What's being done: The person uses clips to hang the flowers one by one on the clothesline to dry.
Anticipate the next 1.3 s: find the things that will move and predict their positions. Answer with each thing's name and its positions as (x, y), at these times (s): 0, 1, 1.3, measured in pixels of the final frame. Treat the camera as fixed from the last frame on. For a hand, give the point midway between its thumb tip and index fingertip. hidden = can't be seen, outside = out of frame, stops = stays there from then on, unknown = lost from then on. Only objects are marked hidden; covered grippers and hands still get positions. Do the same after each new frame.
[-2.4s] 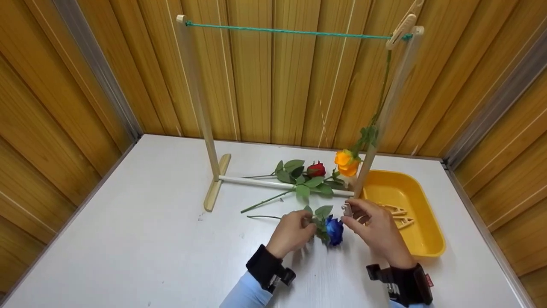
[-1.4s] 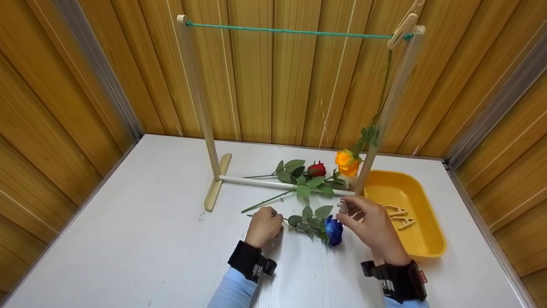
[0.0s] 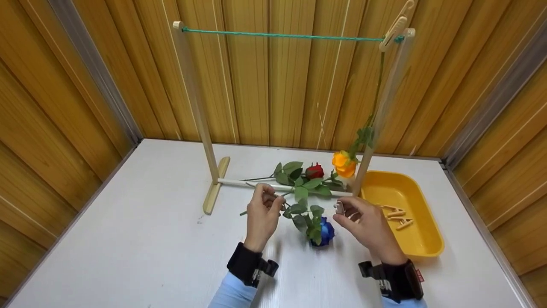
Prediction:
blue rose: (299, 211) (296, 207) (300, 198)
pale pink clip: (339, 208) (345, 196) (347, 184)
left hand: (285, 198) (293, 188) (302, 177)
right hand: (340, 214) (345, 200) (347, 187)

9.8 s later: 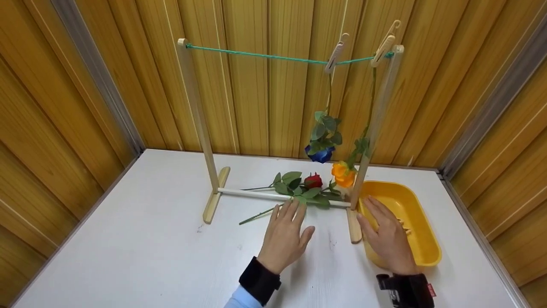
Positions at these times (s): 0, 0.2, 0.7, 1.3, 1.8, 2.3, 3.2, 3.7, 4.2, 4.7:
beige clip: (406, 231) (406, 231) (406, 231) (406, 231) (388, 225) (388, 225) (358, 210) (331, 216) (329, 211) (333, 215)
left hand: (313, 218) (318, 220) (332, 226) (346, 232) (349, 238) (350, 241) (348, 227) (344, 224) (345, 219) (348, 227)
right hand: (366, 209) (372, 209) (389, 211) (398, 225) (393, 232) (389, 236) (371, 214) (345, 219) stops

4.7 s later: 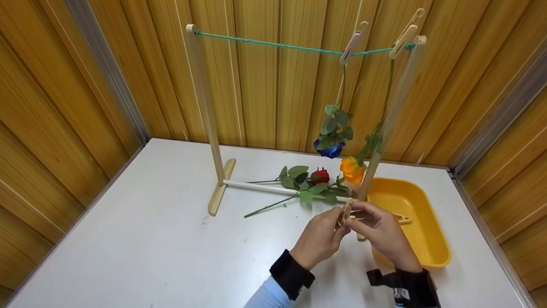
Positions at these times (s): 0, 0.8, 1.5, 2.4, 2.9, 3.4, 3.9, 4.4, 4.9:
white rose: (305, 194) (305, 194) (305, 194) (302, 197) (297, 192) (289, 189) (283, 189) (291, 203) (301, 216)
beige clip: (346, 213) (354, 212) (358, 211) stops
left hand: (356, 224) (327, 222) (288, 211) (275, 219) (270, 216) (263, 211) (255, 209) (258, 214) (271, 219)
right hand: (350, 217) (354, 216) (359, 215) stops

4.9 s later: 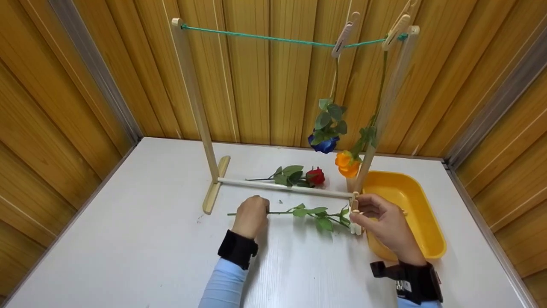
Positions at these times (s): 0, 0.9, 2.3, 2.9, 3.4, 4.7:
white rose: (297, 212) (294, 216) (293, 210) (289, 202) (286, 194) (286, 181)
beige clip: (355, 204) (351, 205) (350, 205) (349, 206) (347, 207) (339, 163)
left hand: (267, 216) (270, 215) (270, 211) (273, 191) (273, 181) (279, 154)
right hand: (356, 211) (352, 212) (352, 212) (350, 214) (348, 214) (341, 170)

